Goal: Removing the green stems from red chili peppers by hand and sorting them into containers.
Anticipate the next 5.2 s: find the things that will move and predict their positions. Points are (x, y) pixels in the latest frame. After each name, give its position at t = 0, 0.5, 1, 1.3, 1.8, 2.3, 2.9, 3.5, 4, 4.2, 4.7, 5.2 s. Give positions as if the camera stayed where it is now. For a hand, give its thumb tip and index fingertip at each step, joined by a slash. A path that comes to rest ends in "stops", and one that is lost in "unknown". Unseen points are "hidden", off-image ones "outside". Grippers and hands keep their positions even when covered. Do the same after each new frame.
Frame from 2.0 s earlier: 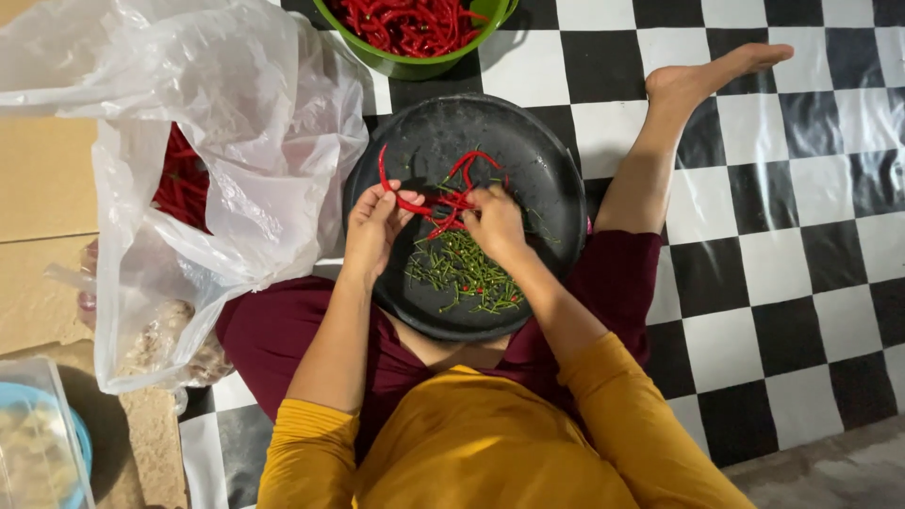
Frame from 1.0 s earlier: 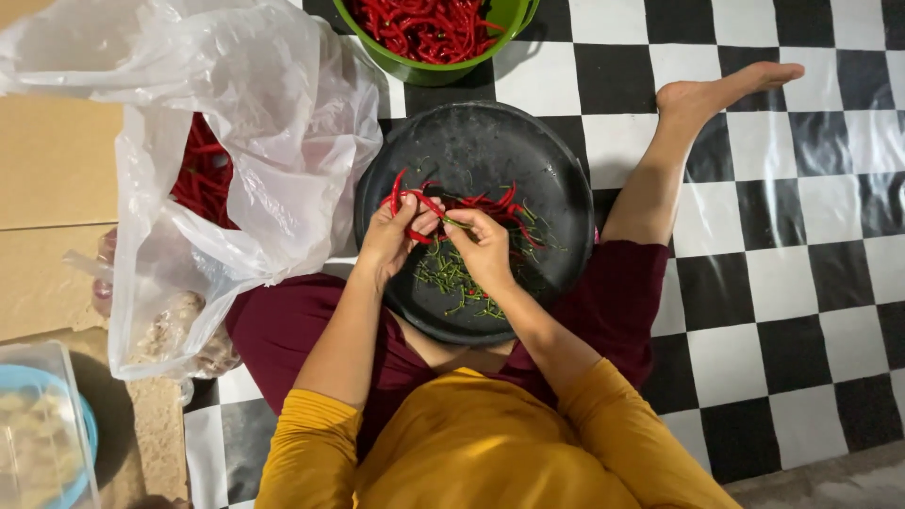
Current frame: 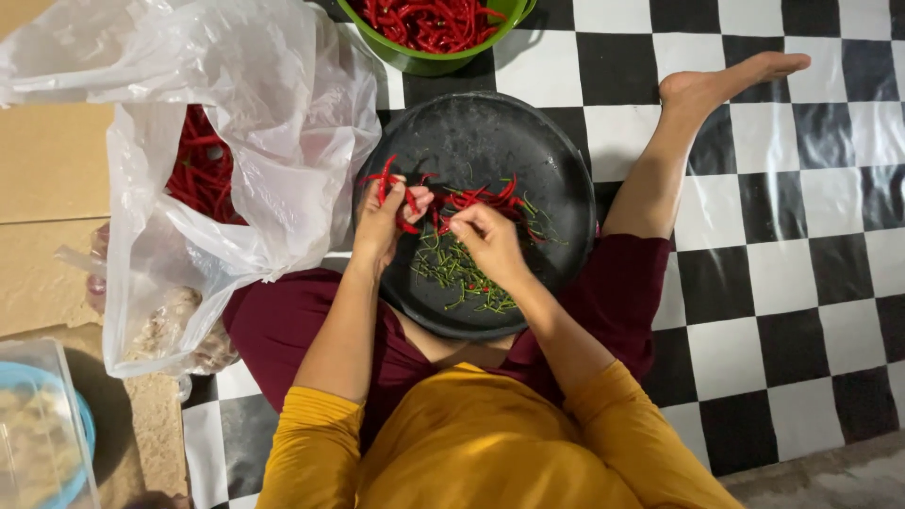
bunch of red chili peppers: (394, 197) (386, 199) (416, 209) (417, 208) (419, 210) (395, 207) (414, 205) (423, 208) (421, 204) (451, 119) hidden hidden
left hand: (397, 182)/(398, 178) (384, 177)/(387, 188) (425, 198)/(436, 204) (426, 196)/(434, 193) (422, 195)/(432, 199) (403, 189)/(408, 199) (422, 202)/(428, 210) (437, 217)/(436, 222) (436, 211)/(435, 221) (453, 138)/(445, 142) (457, 70)/(445, 56) (417, 214)/(410, 234)
right hand: (452, 226)/(451, 221) (455, 202)/(456, 189) (498, 185)/(498, 175) (468, 217)/(466, 207) (459, 234)/(457, 228) (480, 228)/(476, 218) (454, 216)/(459, 197) (457, 206)/(463, 201) (491, 207)/(491, 209) (505, 228)/(503, 229) (501, 242)/(504, 235) (468, 213)/(467, 203)

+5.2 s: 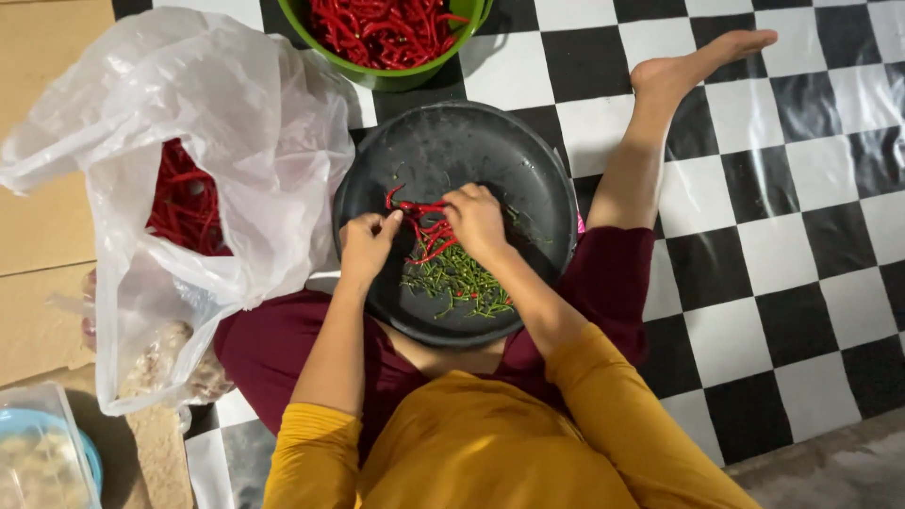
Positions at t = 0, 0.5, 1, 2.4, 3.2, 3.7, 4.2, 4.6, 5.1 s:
bunch of red chili peppers: (412, 208) (406, 218) (420, 239) (380, 215) (365, 210) (359, 210) (395, 217) (406, 223) (366, 216)
left hand: (396, 219)/(392, 239) (410, 217)/(409, 216) (423, 244)/(422, 235) (397, 206)/(395, 206) (374, 198)/(364, 179) (374, 201)/(378, 192) (413, 215)/(411, 216) (425, 231)/(423, 229) (358, 187)/(369, 195)
right hand: (448, 212)/(446, 203) (417, 244)/(421, 232) (435, 219)/(439, 218) (410, 230)/(409, 220) (433, 235)/(431, 222) (438, 201)/(445, 195) (421, 214)/(421, 208) (437, 198)/(437, 206) (432, 226)/(429, 220)

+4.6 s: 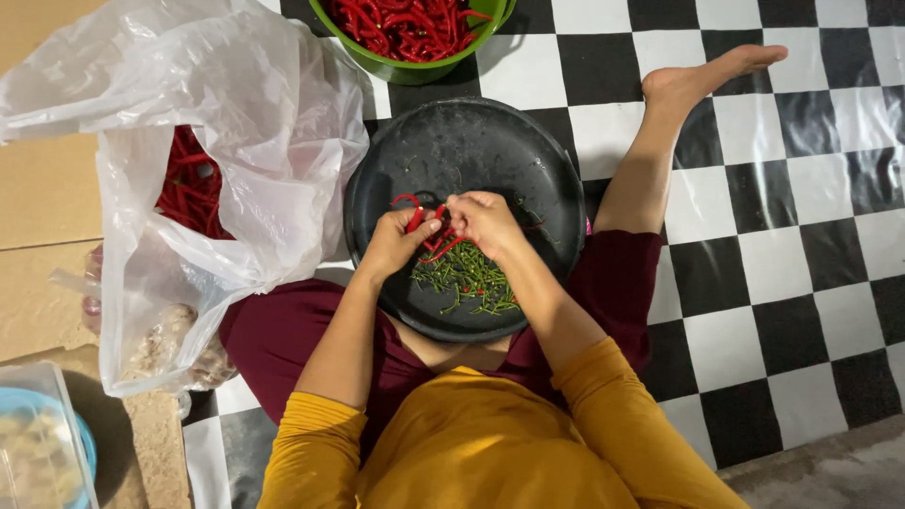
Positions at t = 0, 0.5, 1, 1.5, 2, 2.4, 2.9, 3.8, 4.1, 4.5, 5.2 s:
bunch of red chili peppers: (420, 219) (380, 210) (376, 210) (418, 212) (421, 210) (394, 198) (391, 200) (411, 210) (425, 154) hidden hidden
left hand: (438, 228)/(435, 226) (374, 181)/(385, 190) (383, 182)/(382, 194) (439, 209)/(437, 214) (438, 214)/(438, 214) (405, 191)/(412, 193) (416, 199)/(412, 201) (437, 218)/(432, 213) (435, 170)/(432, 148) outside (403, 222)/(404, 214)
right hand: (452, 196)/(452, 204) (443, 224)/(441, 218) (436, 213)/(440, 208) (442, 206)/(445, 206) (466, 198)/(465, 208) (509, 189)/(511, 199) (501, 191)/(506, 185) (473, 193)/(473, 198) (507, 218)/(506, 223) (510, 228)/(511, 229) (508, 220)/(505, 210)

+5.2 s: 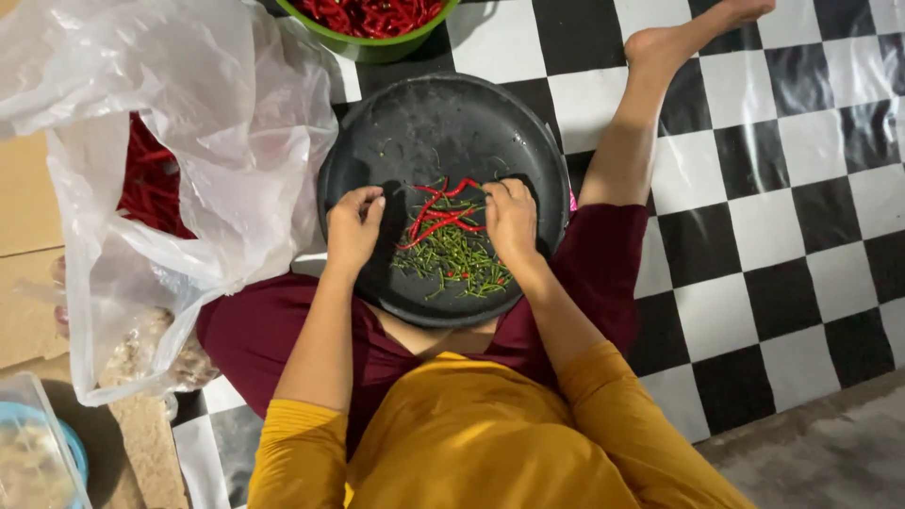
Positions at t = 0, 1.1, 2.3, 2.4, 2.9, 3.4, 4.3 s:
bunch of red chili peppers: (441, 212) (428, 208) (367, 202) (363, 206) (396, 214) (405, 226) (388, 211)
left hand: (380, 205)/(380, 196) (425, 221)/(409, 183) (337, 174)/(350, 170) (343, 176)/(356, 171) (430, 227)/(421, 198) (432, 234)/(432, 217) (406, 200)/(405, 195)
right hand: (488, 198)/(485, 188) (443, 205)/(446, 201) (443, 220)/(444, 212) (435, 221)/(439, 210) (434, 202)/(442, 198) (436, 207)/(439, 200) (476, 212)/(478, 198)

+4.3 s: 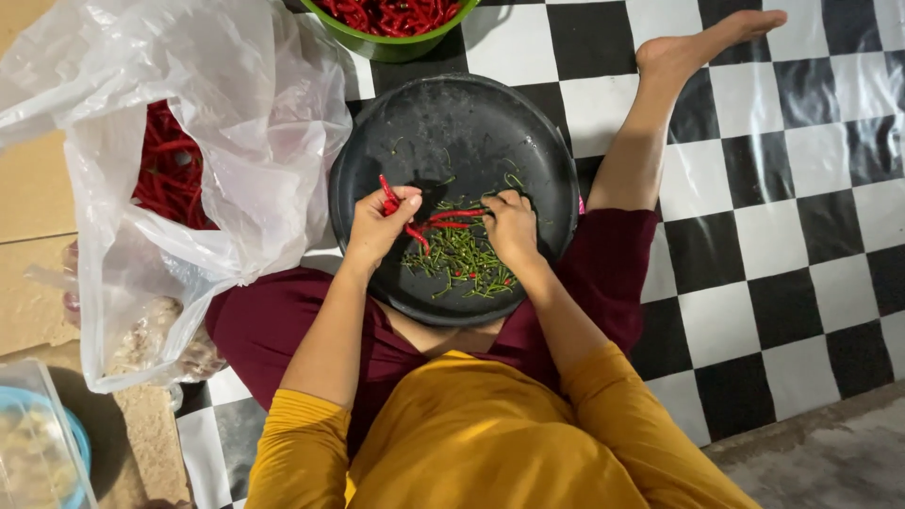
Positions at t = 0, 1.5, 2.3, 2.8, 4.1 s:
bunch of red chili peppers: (399, 209) (378, 193) (380, 188) (373, 189) (391, 190)
left hand: (417, 199)/(416, 195) (389, 183)/(393, 205) (393, 179)/(400, 194) (379, 180)/(391, 186) (407, 186)/(410, 194)
right hand: (485, 213)/(487, 199) (411, 188)/(426, 192) (423, 211)/(421, 204) (452, 202)/(453, 188) (423, 207)/(418, 203)

